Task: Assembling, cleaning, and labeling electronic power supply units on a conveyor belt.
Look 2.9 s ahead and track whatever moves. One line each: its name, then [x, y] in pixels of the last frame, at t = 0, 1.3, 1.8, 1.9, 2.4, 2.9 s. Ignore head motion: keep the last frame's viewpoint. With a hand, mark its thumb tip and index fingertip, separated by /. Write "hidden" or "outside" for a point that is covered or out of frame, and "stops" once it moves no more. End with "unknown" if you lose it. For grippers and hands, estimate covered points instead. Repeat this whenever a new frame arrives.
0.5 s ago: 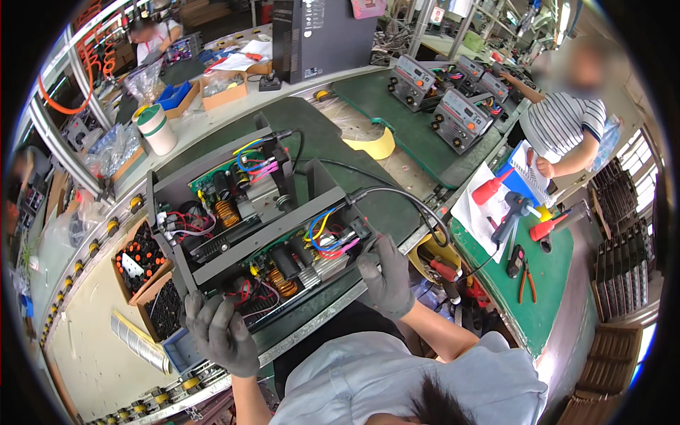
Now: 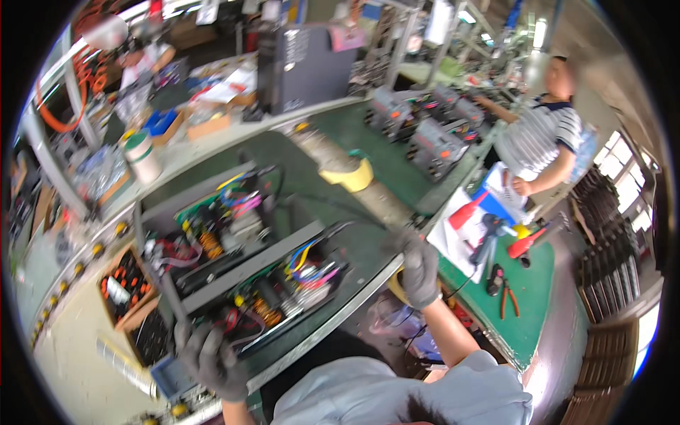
left hand: [224, 341]/[218, 332] [188, 375]/[184, 369] outside outside outside unknown
right hand: [404, 254]/[397, 230] [322, 221]/[317, 213] [278, 227]/[273, 212] [279, 227]/[276, 217] [275, 248]/[268, 231] [268, 254]/[269, 239]

